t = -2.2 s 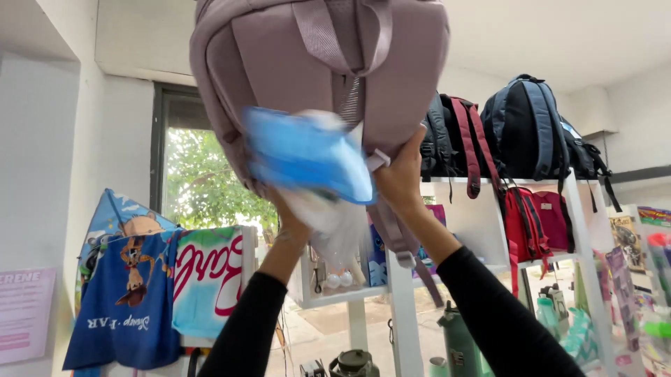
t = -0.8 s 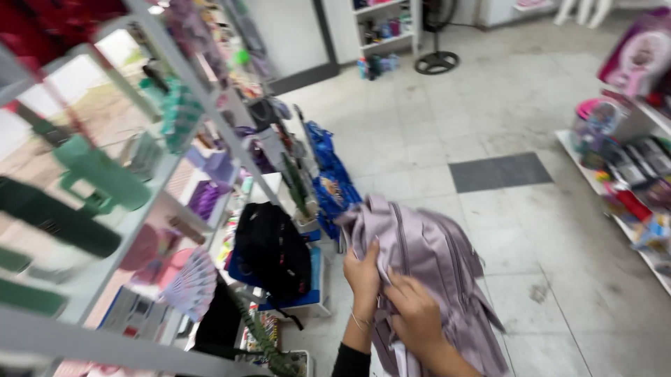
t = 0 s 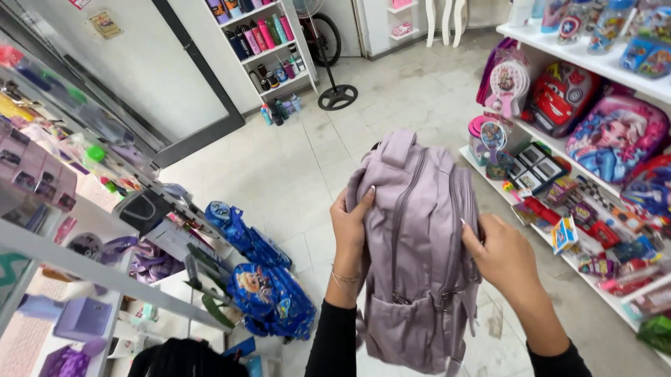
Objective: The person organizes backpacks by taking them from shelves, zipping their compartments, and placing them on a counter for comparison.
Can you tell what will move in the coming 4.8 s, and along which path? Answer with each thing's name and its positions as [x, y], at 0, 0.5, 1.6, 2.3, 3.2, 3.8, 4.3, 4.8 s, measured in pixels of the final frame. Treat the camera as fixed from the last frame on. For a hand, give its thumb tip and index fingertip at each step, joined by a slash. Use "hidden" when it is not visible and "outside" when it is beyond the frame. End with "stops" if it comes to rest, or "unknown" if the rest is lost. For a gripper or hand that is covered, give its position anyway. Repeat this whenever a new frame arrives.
mauve Sunstars backpack: [414, 251] [396, 158] [366, 59] [359, 45] [361, 50] [364, 48] [367, 47] [358, 37]
left hand: [375, 187]/[364, 180] [369, 110]/[355, 107] [340, 47]/[324, 51] [356, 34]/[343, 39] [331, 16]/[337, 21] [329, 41]/[334, 51] [344, 33]/[342, 45] [343, 24]/[342, 39]
right hand: [460, 228]/[483, 242] [441, 137]/[442, 145] [381, 36]/[383, 35] [360, 31]/[363, 31] [385, 50]/[402, 41] [379, 29]/[382, 35] [398, 31]/[400, 40] [382, 30]/[394, 13]

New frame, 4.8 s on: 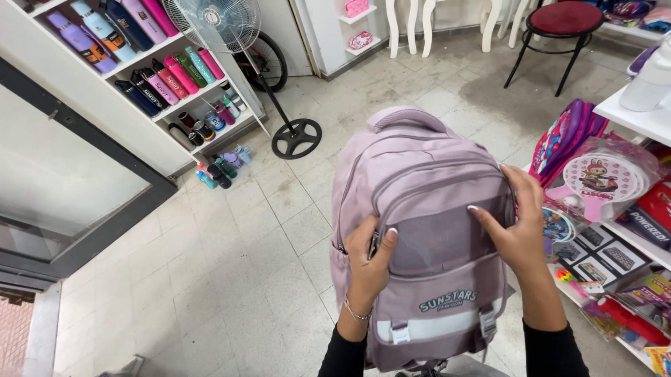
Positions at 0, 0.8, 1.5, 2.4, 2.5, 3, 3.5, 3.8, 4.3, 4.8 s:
mauve Sunstars backpack: [425, 239] [461, 244] [464, 254] [407, 260] [409, 261] [426, 260] [443, 251] [454, 250] [455, 255] [446, 262]
left hand: [393, 230]/[383, 245] [424, 242]/[397, 231] [438, 232]/[427, 225] [414, 225]/[408, 227] [412, 225]/[406, 229] [415, 224]/[412, 225] [406, 225]/[386, 215] [421, 232]/[395, 212] [457, 253]/[456, 214] [444, 252]/[441, 221]
right hand: [475, 208]/[502, 169] [471, 220]/[485, 226] [482, 219]/[498, 220] [458, 226]/[477, 225] [457, 228]/[483, 226] [468, 231]/[483, 236] [455, 230]/[472, 241] [462, 228]/[478, 236] [466, 233]/[478, 241] [452, 235]/[463, 244]

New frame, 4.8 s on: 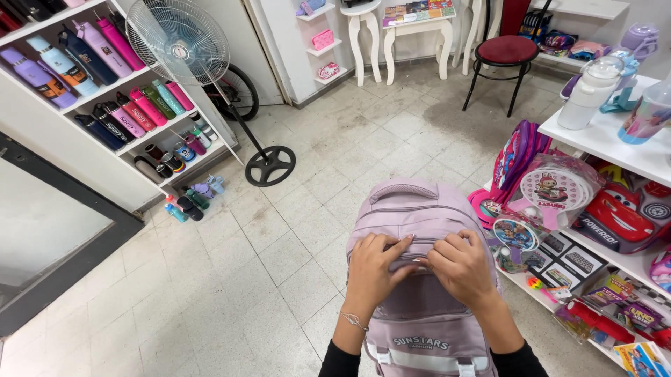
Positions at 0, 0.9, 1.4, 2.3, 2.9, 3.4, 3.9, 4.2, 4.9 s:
mauve Sunstars backpack: [419, 281] [421, 285] [421, 278] [428, 274] [426, 273] [422, 271] [383, 283] [331, 315] outside
left hand: [417, 271]/[412, 240] [415, 265]/[416, 255] [414, 261]/[406, 244] [419, 258]/[404, 248] [416, 258]/[404, 247] [400, 261]/[383, 231] [391, 277]/[365, 280] [338, 306]/[317, 326] outside
right hand: [423, 253]/[434, 261] [423, 260]/[435, 265] [429, 258]/[443, 261] [432, 258]/[450, 265] [429, 256]/[448, 265] [424, 255]/[441, 263] [384, 268]/[394, 275] [326, 308]/[344, 299] outside

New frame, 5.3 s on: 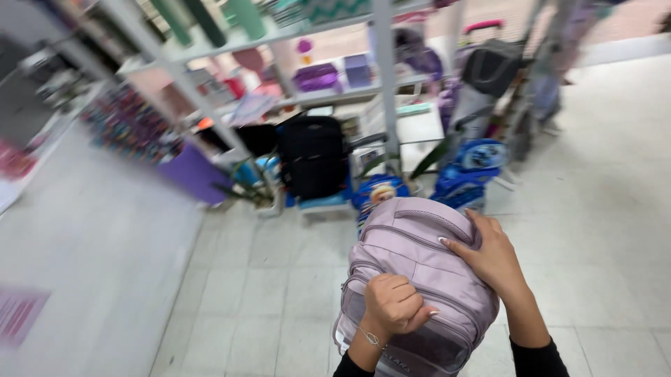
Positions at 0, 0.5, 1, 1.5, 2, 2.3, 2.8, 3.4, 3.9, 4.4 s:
mauve Sunstars backpack: [417, 285] [300, 309] [151, 321] [103, 275] outside outside outside outside outside outside
left hand: [436, 307]/[408, 309] [268, 314]/[266, 337] [151, 327]/[95, 329] [59, 275]/[57, 273] outside outside outside outside outside outside
right hand: [444, 241]/[466, 210] [318, 255]/[326, 241] [176, 279]/[159, 284] [92, 246]/[78, 241] [39, 257]/outside outside outside outside outside outside

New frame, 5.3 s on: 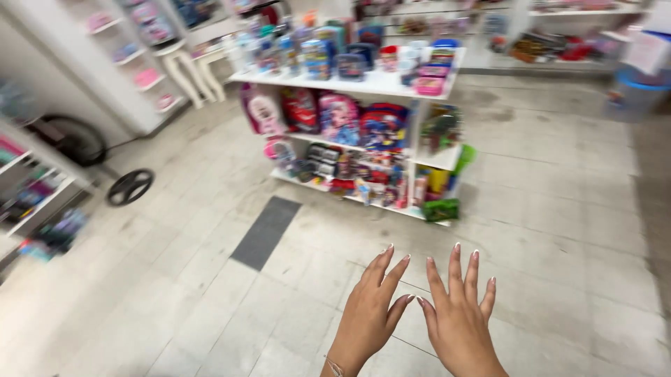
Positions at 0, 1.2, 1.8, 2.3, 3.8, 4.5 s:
left hand: [411, 295]/[407, 259] [178, 144]/[172, 127] [153, 96]/[150, 80] [155, 53]/[152, 42] outside outside
right hand: [420, 301]/[427, 261] [191, 151]/[185, 133] [167, 106]/[169, 91] [167, 65]/[172, 51] [229, 5]/outside outside

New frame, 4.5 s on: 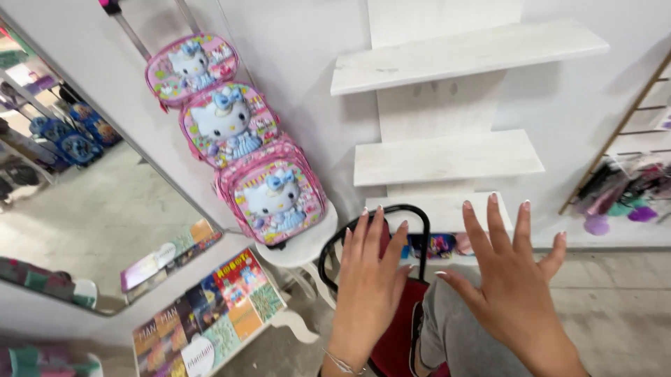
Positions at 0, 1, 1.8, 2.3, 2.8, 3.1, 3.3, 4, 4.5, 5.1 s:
lavender tie-dye backpack: hidden hidden hidden hidden hidden hidden outside [570, 81] [378, 272] outside
left hand: [408, 266]/[405, 227] outside unknown
right hand: [440, 271]/[466, 206] outside unknown

